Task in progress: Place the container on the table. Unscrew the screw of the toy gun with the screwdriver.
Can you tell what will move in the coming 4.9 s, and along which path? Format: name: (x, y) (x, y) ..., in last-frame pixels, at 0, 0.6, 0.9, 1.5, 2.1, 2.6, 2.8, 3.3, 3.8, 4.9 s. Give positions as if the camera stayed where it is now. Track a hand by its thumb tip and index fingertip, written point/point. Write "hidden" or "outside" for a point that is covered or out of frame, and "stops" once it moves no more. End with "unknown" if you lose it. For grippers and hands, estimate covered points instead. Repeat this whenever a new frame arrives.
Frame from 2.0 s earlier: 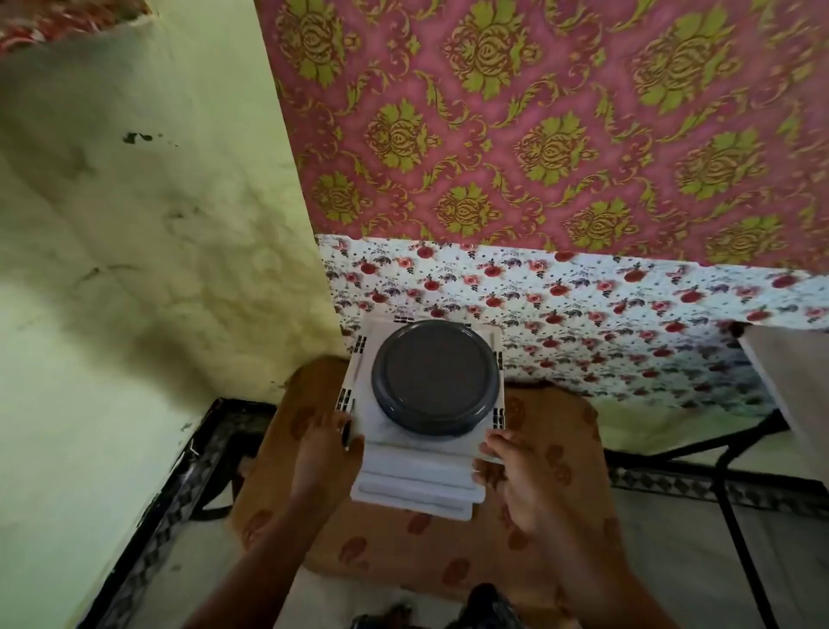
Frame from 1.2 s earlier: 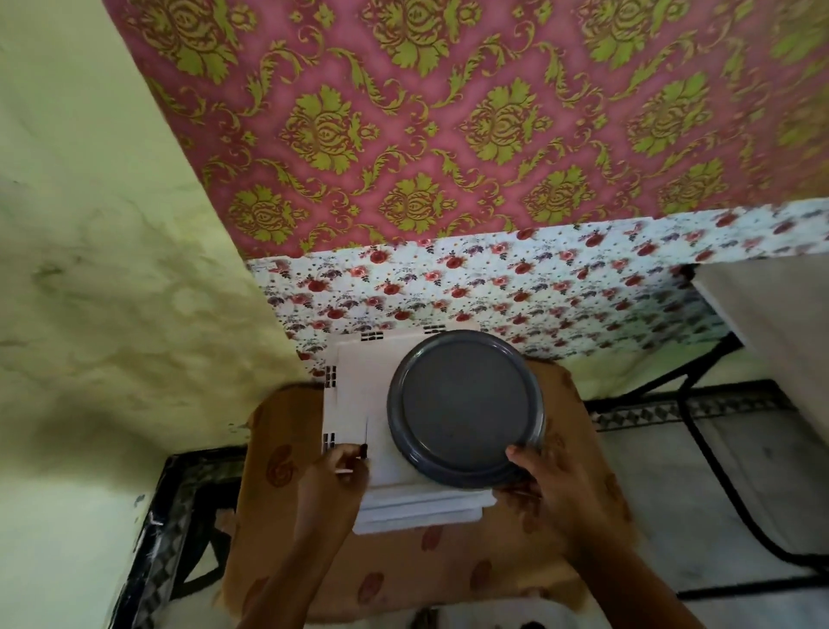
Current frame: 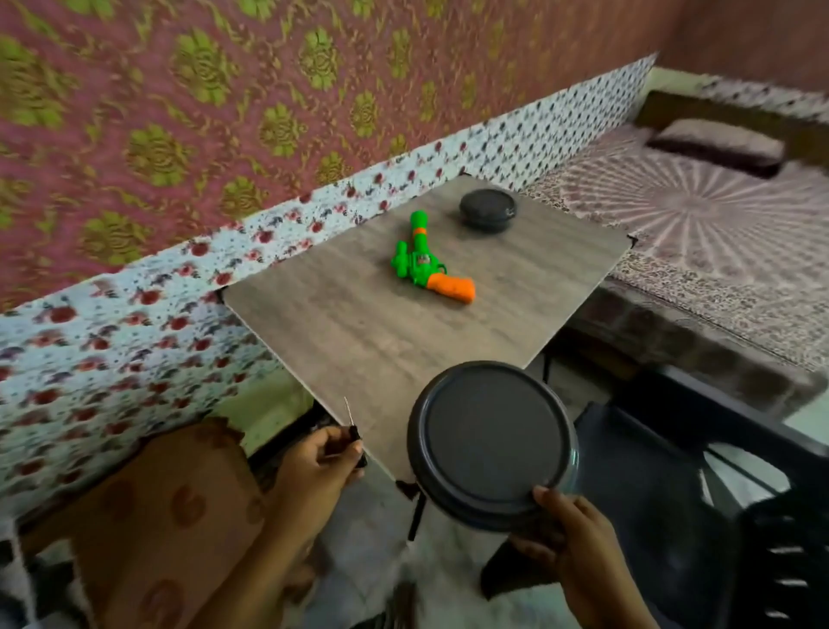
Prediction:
large round dark grey lidded container: (494, 444) (484, 303) (481, 277) (538, 244) (524, 242) stops
small black-handled screwdriver: (354, 432) (386, 301) (383, 290) (464, 255) (472, 266) (429, 281) (436, 284) (446, 279) (459, 273) (466, 255)
left hand: (359, 442)/(362, 438) (389, 307)/(390, 301) (388, 295)/(390, 290) (469, 261)/(470, 252) (478, 270)/(474, 265) (435, 281)/(428, 282) (444, 281)/(433, 284) (447, 281)/(446, 278) (456, 281)/(456, 274) (418, 265)/(416, 261)
right hand: (528, 492)/(532, 500) (515, 324)/(512, 331) (512, 294)/(508, 297) (567, 245)/(567, 248) (574, 252)/(574, 259) (466, 259)/(474, 259) (468, 265)/(473, 268) (469, 261)/(469, 267) (464, 266)/(468, 275) (468, 255)/(467, 255)

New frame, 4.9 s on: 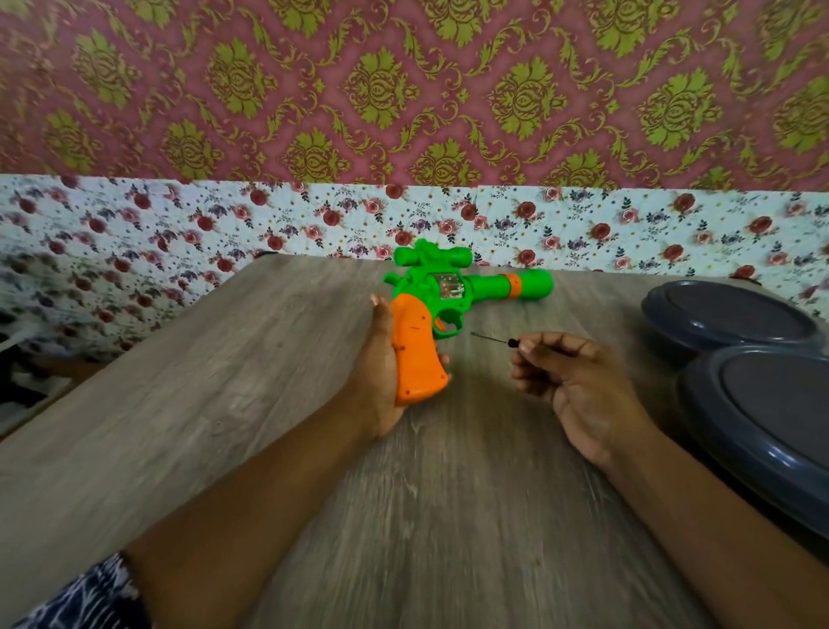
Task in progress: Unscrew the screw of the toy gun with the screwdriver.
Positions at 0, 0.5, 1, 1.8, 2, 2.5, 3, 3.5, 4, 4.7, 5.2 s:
small black-handled screwdriver: (514, 342) (478, 353) (467, 358) (469, 366) (471, 366) (471, 365) (465, 364) (466, 364) (468, 371) (461, 373) (459, 376)
green and orange toy gun: (442, 296) (449, 297) (457, 297) (465, 301) (466, 301) (472, 302) (460, 301) stops
left hand: (380, 294)/(424, 307) (378, 295)/(448, 313) (394, 300)/(456, 316) (406, 299)/(466, 325) (411, 303)/(457, 333) (434, 312)/(466, 340) (422, 308)/(459, 337) (406, 306)/(460, 335) (415, 309)/(457, 338) (414, 309)/(458, 335) (408, 308)/(451, 337)
right hand: (520, 344)/(514, 342) (482, 347)/(474, 348) (471, 351)/(465, 356) (457, 360)/(463, 374) (462, 351)/(470, 367) (469, 355)/(471, 372) (463, 362)/(463, 370) (459, 355)/(459, 369) (457, 363)/(458, 368) (456, 363)/(455, 376) (451, 358)/(462, 368)

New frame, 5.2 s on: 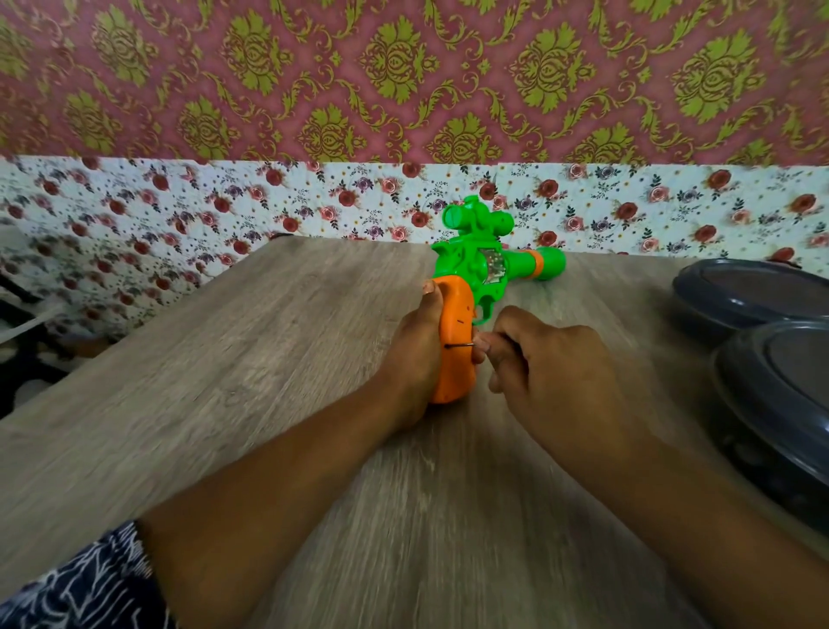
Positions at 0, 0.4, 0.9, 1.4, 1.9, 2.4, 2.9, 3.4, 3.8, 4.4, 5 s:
right hand: (473, 324)/(484, 338) (464, 339)/(469, 339) (470, 346)/(485, 355) (476, 331)/(495, 352) (475, 335)/(482, 347) (475, 345)/(488, 359) (485, 323)/(495, 347) (489, 315)/(492, 353) (477, 335)/(495, 365) (482, 318)/(500, 347) (485, 318)/(499, 346)

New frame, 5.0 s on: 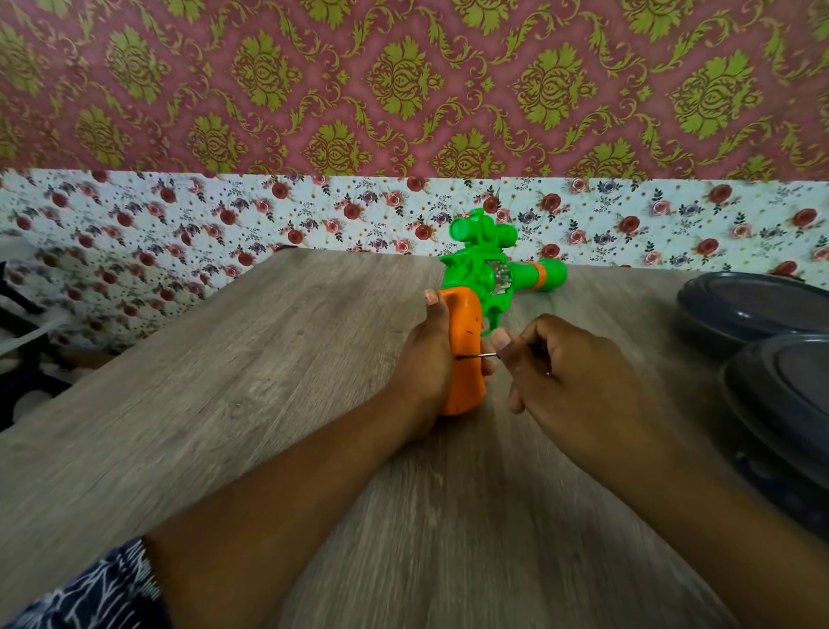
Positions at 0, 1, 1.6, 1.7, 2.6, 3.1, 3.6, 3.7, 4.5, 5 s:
left hand: (430, 286)/(482, 315) (424, 293)/(477, 317) (423, 291)/(471, 316) (425, 293)/(470, 319) (428, 287)/(484, 312) (431, 292)/(468, 307) (427, 289)/(481, 315) (429, 291)/(467, 306) (437, 290)/(475, 305) (434, 292)/(475, 304)
right hand: (494, 329)/(508, 357) (489, 353)/(495, 361) (486, 353)/(493, 350) (487, 350)/(491, 351) (485, 334)/(495, 363) (485, 353)/(484, 355) (489, 352)/(490, 354) (489, 353)/(488, 354) (484, 340)/(489, 351) (492, 338)/(496, 344)

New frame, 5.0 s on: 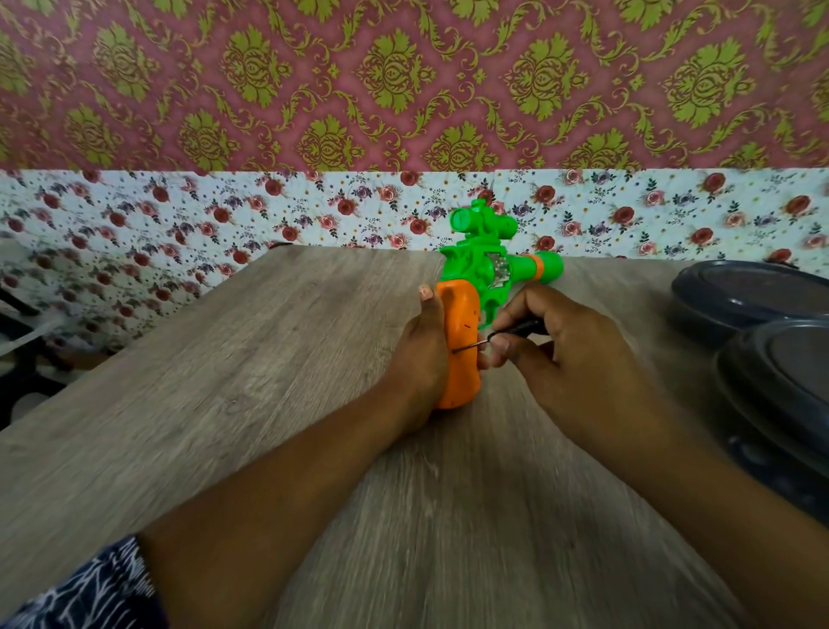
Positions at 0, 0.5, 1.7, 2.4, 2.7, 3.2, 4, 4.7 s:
left hand: (427, 285)/(469, 297) (425, 286)/(474, 311) (419, 285)/(464, 316) (425, 282)/(469, 313) (420, 283)/(460, 315) (423, 279)/(477, 314) stops
right hand: (485, 329)/(489, 335) (492, 331)/(492, 342) (478, 331)/(494, 332) (490, 329)/(501, 350) (479, 343)/(488, 346) (490, 324)/(514, 355) (491, 329)/(513, 359) (487, 327)/(497, 356)

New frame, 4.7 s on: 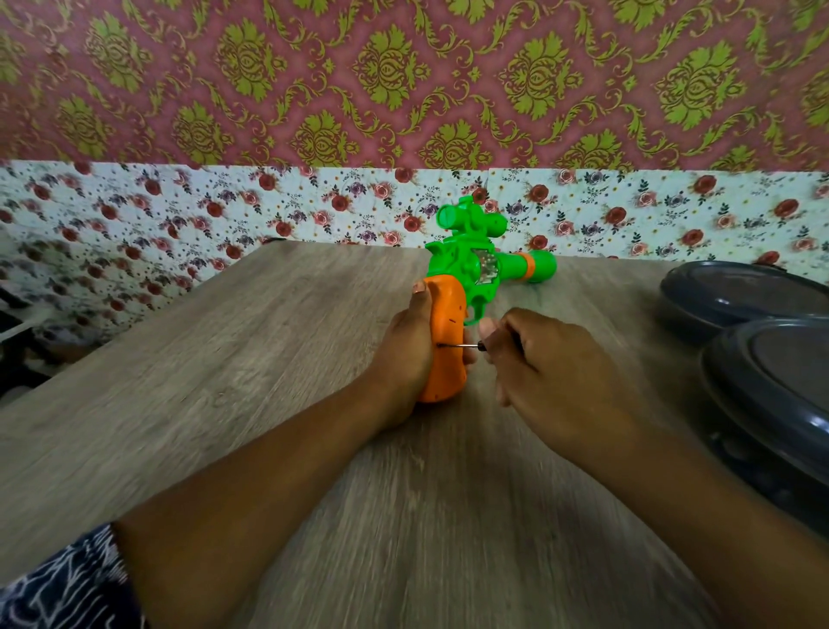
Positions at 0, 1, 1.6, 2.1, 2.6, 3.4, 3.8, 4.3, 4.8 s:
right hand: (474, 321)/(484, 351) (469, 324)/(497, 349) (468, 320)/(494, 337) (463, 332)/(480, 333) (477, 322)/(507, 365) (474, 319)/(496, 355) (463, 335)/(478, 343) (470, 325)/(488, 348) (482, 313)/(493, 361)

